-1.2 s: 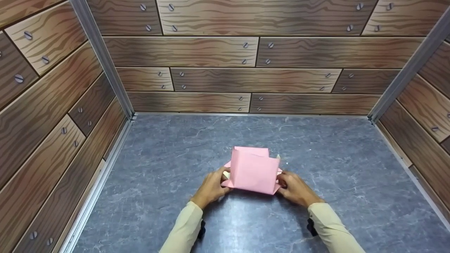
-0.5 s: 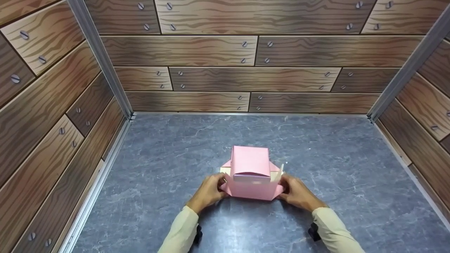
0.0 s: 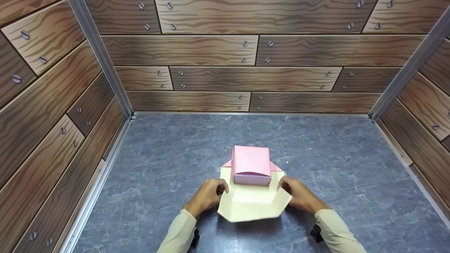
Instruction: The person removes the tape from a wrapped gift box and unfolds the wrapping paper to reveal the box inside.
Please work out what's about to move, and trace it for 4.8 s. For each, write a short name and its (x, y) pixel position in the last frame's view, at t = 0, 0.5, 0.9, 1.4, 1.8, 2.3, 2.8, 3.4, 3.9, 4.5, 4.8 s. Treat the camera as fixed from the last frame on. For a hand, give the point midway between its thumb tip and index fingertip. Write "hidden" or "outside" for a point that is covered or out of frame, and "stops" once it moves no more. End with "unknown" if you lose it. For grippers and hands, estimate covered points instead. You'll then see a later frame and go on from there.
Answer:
left hand: (232, 196) (229, 199) (238, 202) (241, 204) (242, 204) (245, 196) (257, 188) (251, 172) (246, 157) (243, 148) (243, 147)
right hand: (285, 195) (288, 194) (283, 193) (280, 197) (281, 195) (281, 193) (274, 187) (276, 176) (280, 164) (277, 159) (276, 158)

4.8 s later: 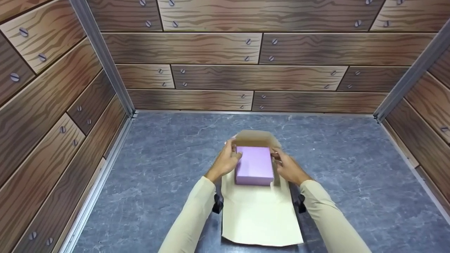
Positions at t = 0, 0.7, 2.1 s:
left hand: (245, 147) (239, 153) (239, 159)

